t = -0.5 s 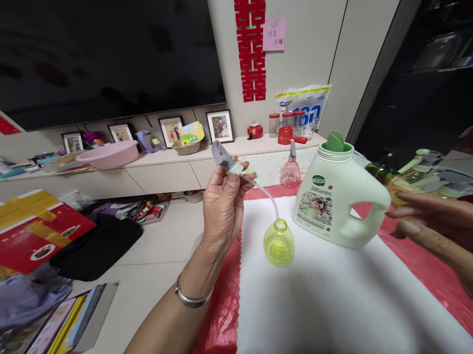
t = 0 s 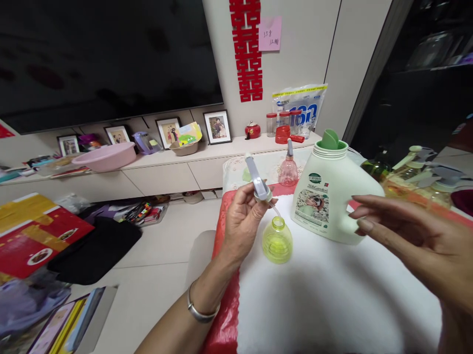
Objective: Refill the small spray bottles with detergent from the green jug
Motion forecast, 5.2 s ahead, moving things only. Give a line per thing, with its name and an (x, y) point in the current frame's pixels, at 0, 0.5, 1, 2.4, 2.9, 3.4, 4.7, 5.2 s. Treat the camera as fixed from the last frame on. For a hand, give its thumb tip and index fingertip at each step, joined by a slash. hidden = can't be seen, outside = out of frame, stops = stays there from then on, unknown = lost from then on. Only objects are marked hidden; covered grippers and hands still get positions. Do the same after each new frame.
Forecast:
grey and green trigger spray head: (257, 181) (276, 208) stops
left hand: (270, 198)/(263, 185) (281, 223)/(279, 210) (282, 225)/(280, 213) (280, 227)/(280, 215) (282, 225)/(279, 216) (280, 224)/(282, 216) (281, 227)/(278, 216) (283, 228)/(273, 218)
right hand: (361, 223)/(358, 201) (304, 225)/(296, 220) (291, 226)/(282, 220) (287, 226)/(279, 218) (288, 229)/(280, 220) (287, 228)/(280, 221) (286, 228)/(282, 225) (289, 228)/(282, 225)

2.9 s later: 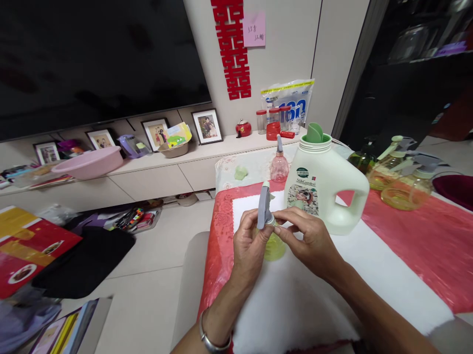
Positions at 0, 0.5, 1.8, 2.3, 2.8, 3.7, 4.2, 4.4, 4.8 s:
grey and green trigger spray head: (265, 207) (266, 206) (268, 208) (266, 208) (267, 207) (271, 209) (273, 215) (273, 215) (267, 217)
right hand: (278, 226)/(269, 217) (277, 224)/(270, 218) (276, 224)/(272, 222) (279, 224)/(273, 222) (282, 229)/(272, 220) (286, 255)/(279, 227) (270, 253)/(261, 219) (269, 252)/(263, 226) (270, 252)/(264, 228)

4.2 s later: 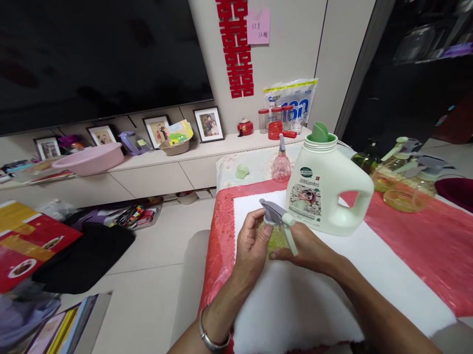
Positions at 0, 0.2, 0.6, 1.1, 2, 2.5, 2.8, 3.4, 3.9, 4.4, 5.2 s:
grey and green trigger spray head: (276, 214) (276, 215) (270, 217) (267, 215) (267, 208) (268, 208) (268, 207) (270, 208) stops
right hand: (271, 252)/(262, 218) (271, 252)/(265, 225) (272, 252)/(266, 228) (270, 251)/(265, 225) (271, 249)/(261, 221) (269, 249)/(260, 218) (267, 249)/(261, 223) (268, 251)/(262, 225) (268, 250)/(263, 226) (266, 248)/(262, 225) (269, 249)/(264, 222)

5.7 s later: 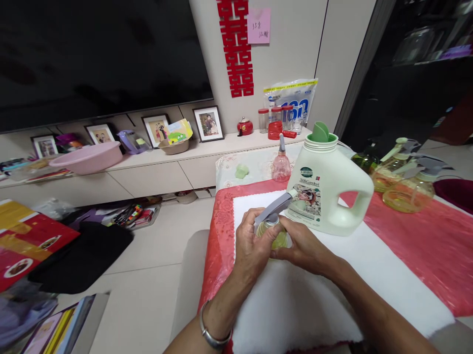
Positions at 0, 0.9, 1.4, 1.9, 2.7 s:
clear yellow spray bottle: (276, 236) (283, 225) (283, 225) (283, 232) outside
grey and green trigger spray head: (275, 207) (305, 187) (313, 177) (314, 173) hidden
left hand: (278, 223)/(274, 215) (260, 222)/(275, 217) (267, 233)/(282, 220) (256, 226)/(298, 245) (284, 253)/(305, 249)
right hand: (269, 249)/(273, 235) (279, 235)/(284, 217) (292, 235)/(286, 208) (293, 253)/(279, 206) (454, 243)/outside

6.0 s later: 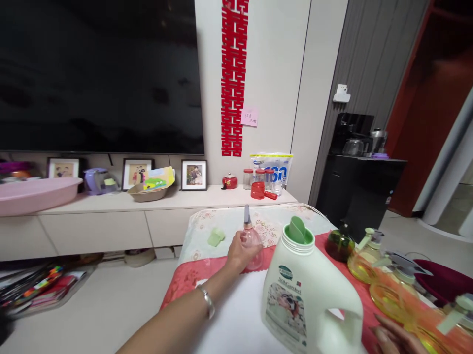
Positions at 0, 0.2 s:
pink spray bottle: (251, 247) (239, 283)
left hand: (260, 246)/(248, 237) (248, 284)/(239, 263)

